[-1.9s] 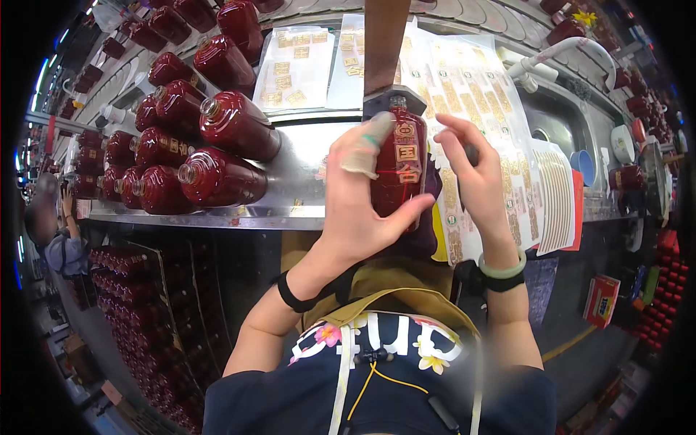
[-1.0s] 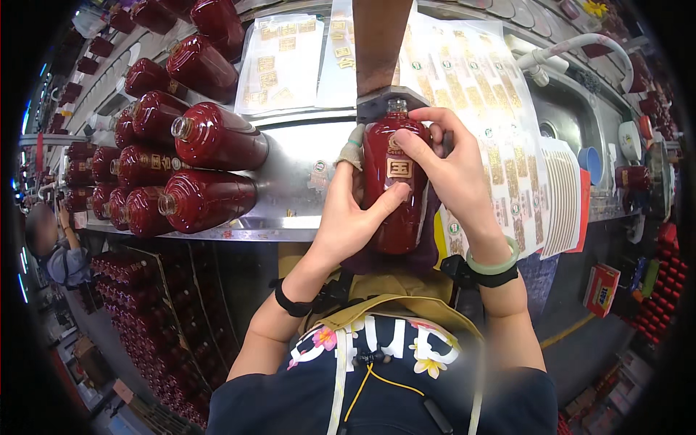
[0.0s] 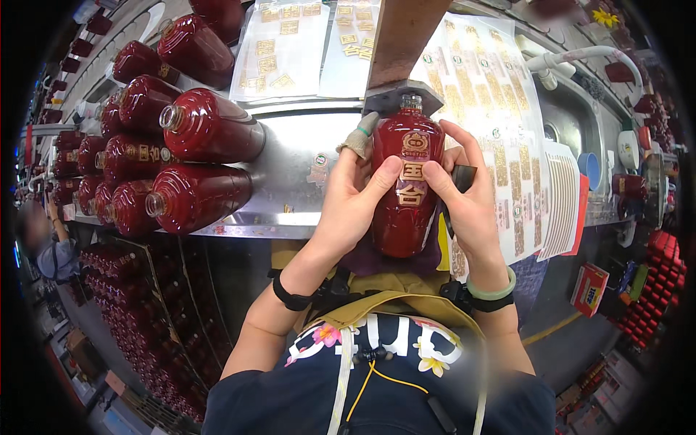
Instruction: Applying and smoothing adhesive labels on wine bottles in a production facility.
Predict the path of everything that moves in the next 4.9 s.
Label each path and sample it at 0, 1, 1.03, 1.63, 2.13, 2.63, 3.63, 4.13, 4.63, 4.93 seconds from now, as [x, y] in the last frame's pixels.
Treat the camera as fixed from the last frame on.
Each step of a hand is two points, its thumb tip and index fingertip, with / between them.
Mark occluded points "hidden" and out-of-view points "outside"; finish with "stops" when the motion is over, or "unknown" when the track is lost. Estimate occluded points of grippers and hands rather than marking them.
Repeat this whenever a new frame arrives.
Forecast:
dark green scraper card: [463, 177] [473, 131] [475, 125] [403, 136] [456, 138] [457, 173] [373, 234] [371, 261] [475, 146] [468, 148]
left hand: [397, 161]/[377, 121] [416, 173]/[377, 120] [418, 174]/[377, 120] [422, 175]/[380, 118] [405, 132]/[393, 112] [378, 157]/[371, 121] [322, 153]/[363, 128] [323, 167]/[363, 139] [427, 206]/[419, 133] [414, 163]/[396, 122]
right hand: [421, 167]/[438, 128] [474, 132]/[473, 101] [483, 124]/[479, 94] [425, 127]/[406, 108] [418, 132]/[424, 120] [422, 170]/[437, 128] [403, 256]/[380, 252] [408, 259]/[386, 264] [484, 134]/[485, 117] [483, 135]/[474, 112]

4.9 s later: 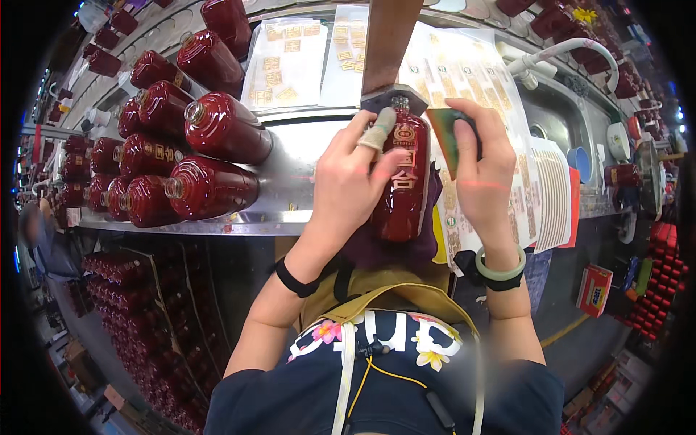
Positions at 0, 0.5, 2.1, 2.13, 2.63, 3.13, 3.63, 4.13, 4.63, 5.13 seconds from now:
dark green scraper card: [451, 137] [437, 115] [454, 157] [451, 149] [410, 138] [390, 229] [448, 169] [448, 170] [449, 170] [390, 217]
left hand: [405, 155]/[388, 120] [383, 115]/[391, 110] [401, 204]/[409, 159] [401, 204]/[412, 162] [339, 174]/[357, 148] [354, 155]/[367, 125] [399, 167]/[372, 120] [404, 175]/[374, 126] [392, 162]/[367, 119] [350, 181]/[358, 136]
right hand: [463, 124]/[454, 106] [438, 105]/[432, 92] [450, 113]/[421, 117] [452, 109]/[424, 111] [422, 175]/[406, 168] [424, 215]/[408, 215] [410, 172]/[428, 152] [408, 177]/[428, 159] [410, 174]/[429, 156] [423, 219]/[406, 210]

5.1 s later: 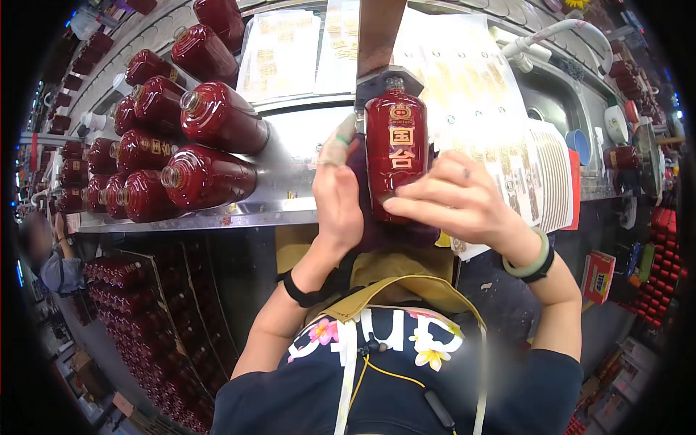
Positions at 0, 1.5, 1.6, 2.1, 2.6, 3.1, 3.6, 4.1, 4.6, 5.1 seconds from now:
dark green scraper card: [389, 198] [465, 135] [455, 143] [394, 193] [437, 179] [489, 161] [545, 142] [479, 196] [456, 177] [450, 175]
gold band label with green seal: hidden hidden hidden hidden [504, 79] [526, 76] [449, 114] [399, 201] [391, 177] [391, 177]
left hand: [348, 163]/[353, 120] [388, 154]/[367, 114] [393, 143]/[373, 105] [369, 156]/[375, 115] [356, 168]/[349, 118] [353, 150]/[343, 110] [455, 133]/[448, 87] [369, 193]/[356, 161] [358, 172]/[351, 149] [364, 175]/[354, 150]
right hand: [424, 198]/[406, 189] [470, 131]/[465, 109] [462, 134]/[454, 111] [428, 184]/[413, 177] [518, 105]/[507, 92] [538, 83]/[542, 82] [479, 152]/[494, 100] [444, 206]/[449, 204] [425, 176]/[428, 174] [424, 172]/[423, 174]

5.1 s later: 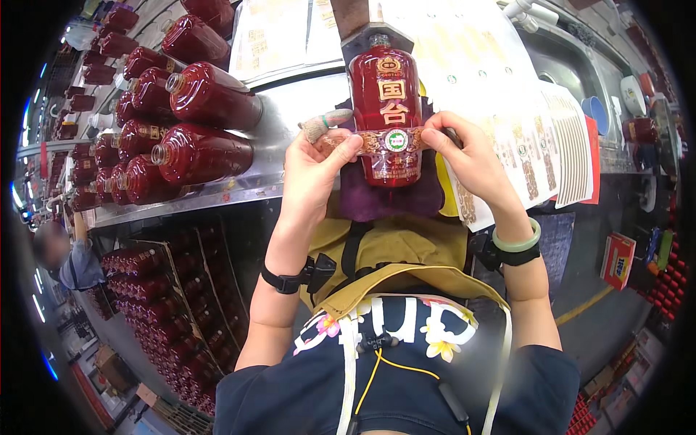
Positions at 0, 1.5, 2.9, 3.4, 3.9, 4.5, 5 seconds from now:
dark green scraper card: [452, 137] [456, 134] [450, 128] [448, 129] [448, 129] [449, 117] [430, 92]
left hand: [358, 140]/[348, 115] [363, 140]/[350, 115] [355, 138]/[341, 113] [367, 130]/[338, 98] [394, 144]/[350, 98] [403, 147]/[354, 100] [406, 154]/[343, 102]
right hand: [423, 133]/[424, 137] [430, 131]/[434, 128] [408, 137]/[417, 103] [405, 135]/[417, 104] [404, 138]/[416, 103] [422, 122]/[431, 89] [452, 99]/[426, 76]

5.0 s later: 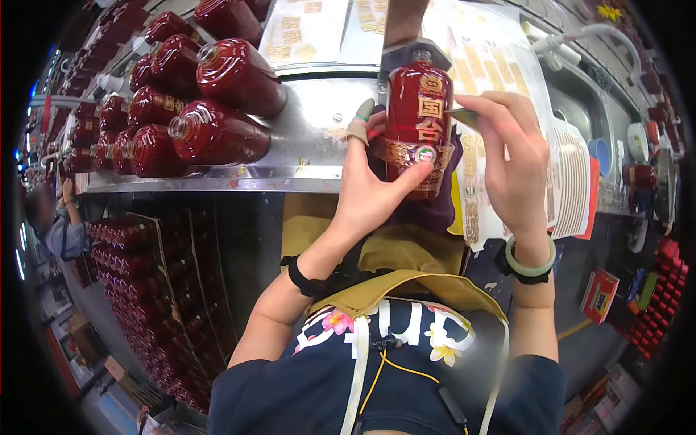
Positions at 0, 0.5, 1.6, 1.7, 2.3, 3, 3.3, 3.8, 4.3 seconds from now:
dark green scraper card: [465, 117] [452, 172] [463, 161] [464, 162] [447, 171] [452, 168] [475, 168] [462, 167] [480, 154]
left hand: [428, 170]/[373, 108] [419, 220]/[387, 147] [408, 147]/[396, 112] [409, 147]/[395, 111] [408, 149]/[385, 101] [406, 186]/[381, 111] [412, 194]/[386, 117] [410, 164]/[399, 132] [402, 164]/[393, 113]
right hand: [484, 128]/[466, 102] [412, 201]/[456, 116] [435, 154]/[439, 125] [434, 154]/[438, 126] [454, 159]/[457, 147] [461, 155]/[460, 143] [473, 150]/[468, 136] [421, 178]/[443, 130] [476, 146]/[486, 110]

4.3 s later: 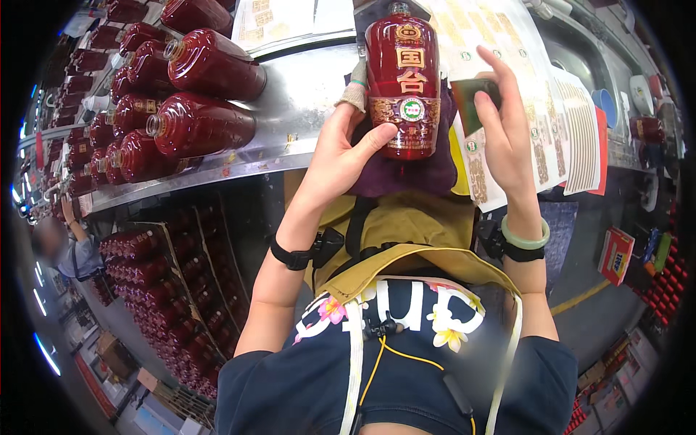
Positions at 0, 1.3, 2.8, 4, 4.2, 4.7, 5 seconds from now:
dark green scraper card: [474, 104] [470, 120] [453, 129] [389, 152] [404, 62] [416, 68] [409, 75]
gold band label with green seal: [405, 110] [405, 112] [410, 113] [419, 113] [415, 114] [401, 113] [397, 113]
left hand: [391, 125]/[375, 74] [404, 171]/[359, 101] [370, 122]/[369, 72] [403, 150]/[374, 94] [418, 151]/[354, 84] [394, 151]/[353, 93] [400, 152]/[357, 90]
right hand: [468, 96]/[474, 57] [476, 110]/[482, 91] [454, 116]/[461, 99] [423, 165]/[400, 153] [424, 105]/[412, 87] [434, 97]/[421, 85] [422, 95]/[414, 83]

